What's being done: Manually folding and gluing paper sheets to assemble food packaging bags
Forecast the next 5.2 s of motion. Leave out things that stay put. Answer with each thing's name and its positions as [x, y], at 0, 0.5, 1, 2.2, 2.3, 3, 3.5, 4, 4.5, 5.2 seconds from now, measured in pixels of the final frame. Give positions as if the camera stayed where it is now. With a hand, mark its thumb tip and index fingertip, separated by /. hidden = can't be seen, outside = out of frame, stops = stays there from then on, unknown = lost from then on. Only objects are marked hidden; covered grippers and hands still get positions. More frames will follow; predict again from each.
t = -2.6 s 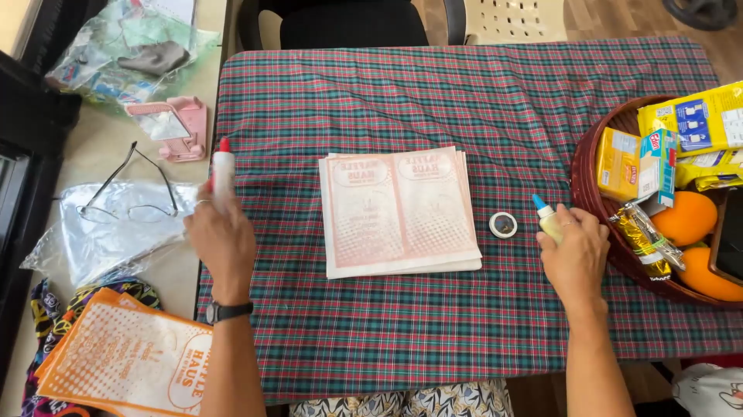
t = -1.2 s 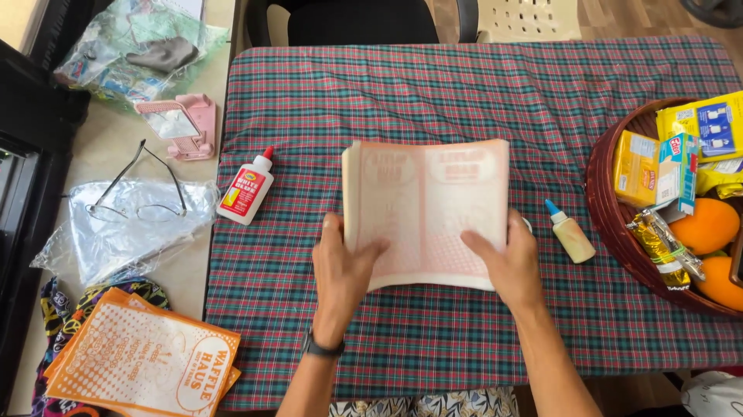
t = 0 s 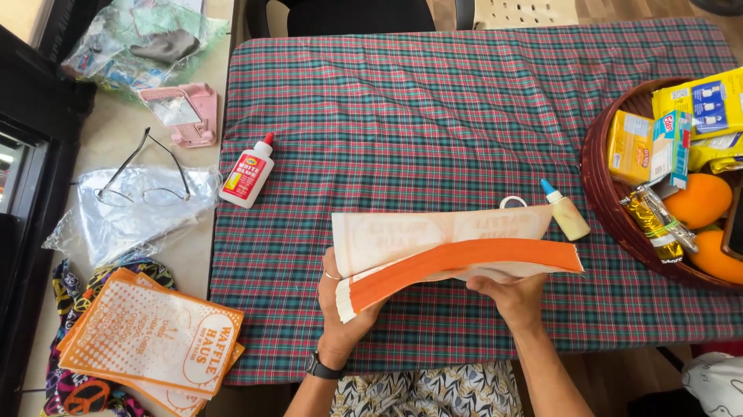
stack of printed paper sheets: [450, 259] [441, 282] [442, 286] [449, 298] [450, 302] [448, 298] [428, 291] [421, 286] stops
single printed Waffle Haus sheet: hidden [443, 283] [442, 286] hidden hidden hidden [431, 293] [421, 284] stops
left hand: [390, 282]/[358, 252] [391, 293]/[362, 270] [373, 308]/[318, 262] [377, 329]/[362, 288] [376, 328]/[355, 295] [376, 334]/[333, 278] [378, 295]/[357, 272] [420, 359]/[411, 338] [423, 362]/[413, 343] [418, 355]/[413, 340]
right hand: [475, 277]/[506, 230] [495, 295]/[494, 270] [493, 306]/[546, 238] [517, 323]/[557, 269] [519, 316]/[561, 270] [487, 325]/[496, 279] [485, 287]/[487, 255] [466, 281]/[473, 261] [468, 321]/[475, 308] [441, 356]/[443, 341]

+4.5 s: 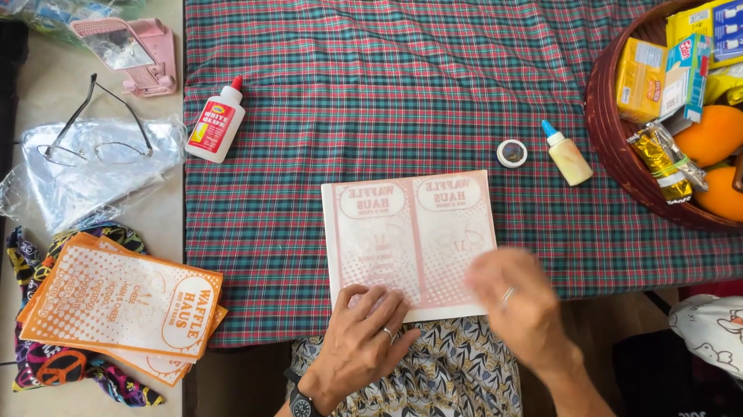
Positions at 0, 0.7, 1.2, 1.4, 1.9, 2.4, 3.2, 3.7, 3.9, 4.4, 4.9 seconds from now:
left hand: [419, 324]/[408, 305] [412, 318]/[407, 303] [414, 318]/[407, 306] [412, 309]/[404, 304] [392, 324]/[382, 315] [376, 326]/[367, 314] [361, 331]/[352, 313] [351, 322]/[350, 312] [350, 329]/[337, 307] [345, 330]/[338, 321] [351, 332]/[340, 320]
right hand: [466, 280]/[474, 266] [437, 317]/[440, 302] [437, 316]/[439, 301] [436, 309]/[439, 299] [427, 306]/[428, 303] [418, 307]/[421, 307] [417, 320]/[422, 308] [410, 315]/[415, 312] [417, 306]/[415, 314] [417, 312]/[415, 308] [417, 315]/[416, 304]

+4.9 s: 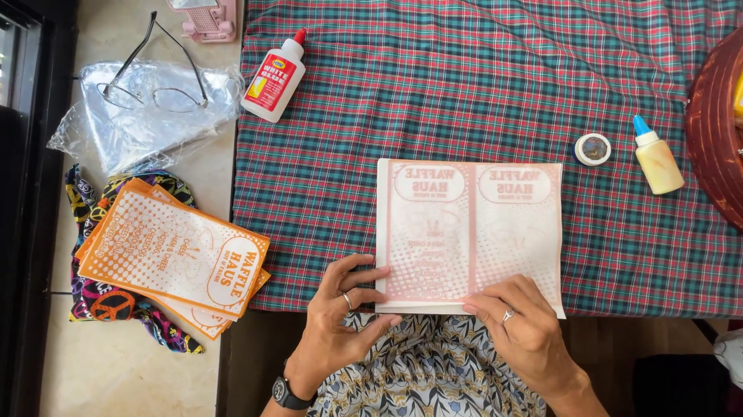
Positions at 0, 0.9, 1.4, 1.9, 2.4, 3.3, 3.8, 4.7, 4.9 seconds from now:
small round white and blue cap: [592, 149] [592, 149] [592, 149] [592, 149] [592, 149] [592, 149] [601, 173] [544, 305] [559, 306]
left hand: [396, 316]/[387, 302] [390, 288]/[378, 300] [390, 286]/[373, 294] [413, 325]/[422, 296] [458, 353]/[462, 300] [456, 334]/[488, 299] [446, 329]/[486, 297] [426, 320]/[483, 296] [420, 320]/[482, 295]
right hand: [464, 308]/[466, 297] [463, 298]/[474, 293] [463, 298]/[474, 294] [484, 302]/[493, 296] [497, 303]/[507, 297] [549, 302]/[558, 286] [584, 182]/[597, 189] [528, 319]/[543, 294] [552, 317]/[559, 292]

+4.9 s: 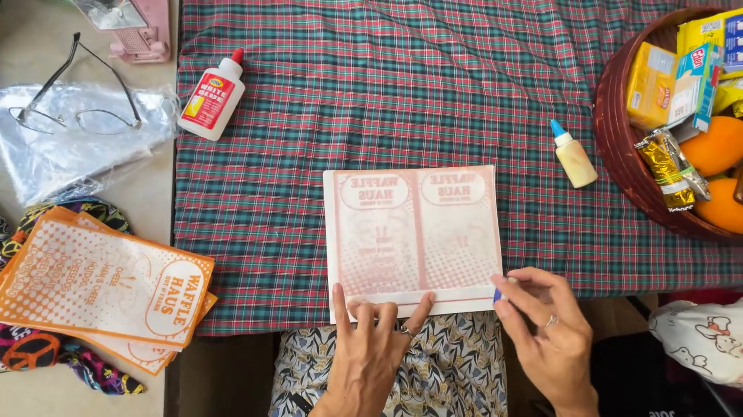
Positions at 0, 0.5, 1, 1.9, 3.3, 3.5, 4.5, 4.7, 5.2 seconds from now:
small round white and blue cap: [500, 294] [474, 298] [506, 298] [376, 300] [387, 319] [418, 312] [466, 305] [436, 307] [412, 309]
left hand: [376, 325]/[430, 292] [378, 326]/[431, 295] [383, 329]/[431, 295] [367, 322]/[389, 306] [392, 341]/[382, 319] [412, 330]/[413, 315] [380, 325]/[392, 307] [380, 327]/[391, 309] [413, 351]/[407, 321]
right hand: [493, 305]/[496, 280] [461, 318]/[474, 310] [487, 310]/[497, 294] [380, 306]/[385, 282] [417, 337]/[424, 302] [419, 340]/[431, 300] [437, 314]/[443, 296] [415, 322]/[420, 297] [399, 321]/[418, 287]

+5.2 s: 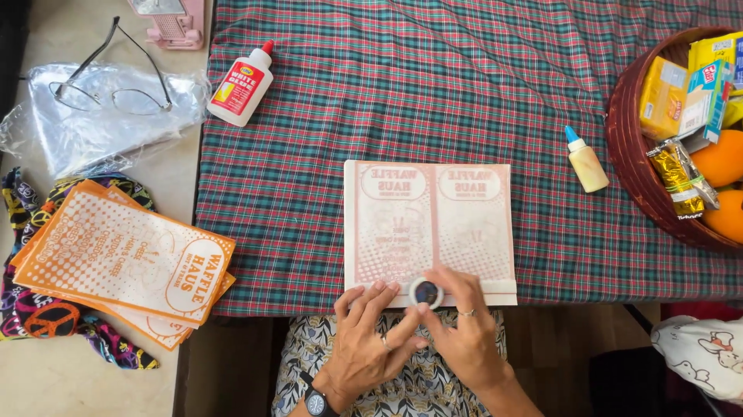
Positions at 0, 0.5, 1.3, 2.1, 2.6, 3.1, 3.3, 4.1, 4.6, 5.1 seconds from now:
single printed Waffle Haus sheet: [432, 229] [432, 229] [434, 232] [436, 243] [529, 179] [431, 214] [431, 211] [427, 201] stops
small round white and blue cap: [426, 293] [427, 299] [291, 257] stops
left hand: [424, 336]/[420, 306] [429, 311]/[420, 295] [355, 300]/[361, 294] [358, 268]/[358, 252] [412, 293]/[400, 259] [379, 273]/[396, 265] [395, 282]/[406, 271] [440, 293]/[425, 273] [452, 272]/[456, 276] [470, 264]/[453, 271]
right hand: [412, 305]/[433, 271] [436, 301]/[433, 293] [433, 300]/[433, 294] [468, 297]/[458, 299] [596, 232]/[611, 238] [495, 260]/[492, 256] [495, 255]/[489, 253] [489, 277]/[488, 272] [499, 283]/[503, 269] [498, 268]/[499, 273]

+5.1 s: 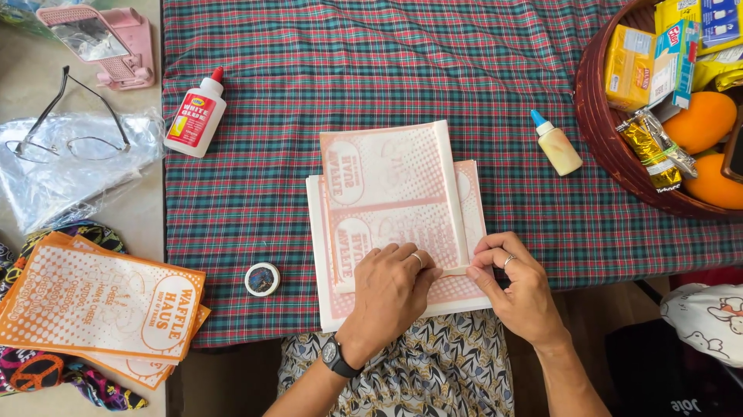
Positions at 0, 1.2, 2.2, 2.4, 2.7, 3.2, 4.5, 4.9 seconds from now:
left hand: [440, 266]/[426, 275] [441, 267]/[431, 261] [377, 283]/[360, 282] [360, 288]/[343, 292] [360, 286]/[345, 295] [347, 282]/[333, 285] [326, 309]/[334, 283] [396, 301]/[395, 277]
right hand: [470, 266]/[473, 270] [487, 292]/[475, 286] [433, 314]/[435, 278] [433, 314]/[435, 278] [433, 313]/[435, 277] [431, 312]/[435, 277] [427, 321]/[429, 283] [430, 321]/[436, 283]

